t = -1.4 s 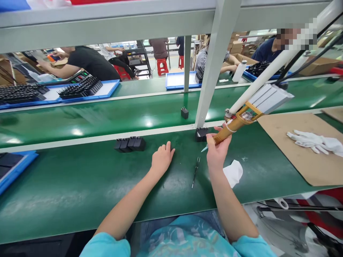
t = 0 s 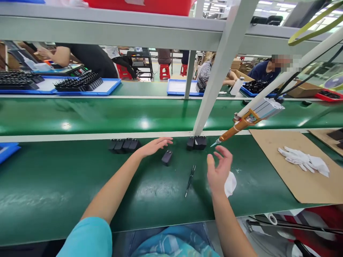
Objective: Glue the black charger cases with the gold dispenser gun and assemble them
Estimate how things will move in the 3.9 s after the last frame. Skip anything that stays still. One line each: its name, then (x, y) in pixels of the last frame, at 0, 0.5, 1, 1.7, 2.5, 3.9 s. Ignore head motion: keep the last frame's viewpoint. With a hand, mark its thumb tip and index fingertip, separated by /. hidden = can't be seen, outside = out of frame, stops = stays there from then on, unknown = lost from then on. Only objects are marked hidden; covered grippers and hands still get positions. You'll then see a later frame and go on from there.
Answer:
black charger case: (167, 157) (162, 167) (163, 165) (163, 169) (166, 173) (160, 174)
left hand: (168, 140)/(173, 139) (154, 160)/(159, 158) (159, 163)/(165, 160) (148, 151)/(155, 150) (155, 162)/(163, 159) (162, 181)/(163, 166)
right hand: (208, 155)/(217, 146) (163, 174)/(162, 166) (164, 173)/(161, 166) (167, 174)/(162, 168) (166, 181)/(165, 166) (165, 168)/(156, 178)

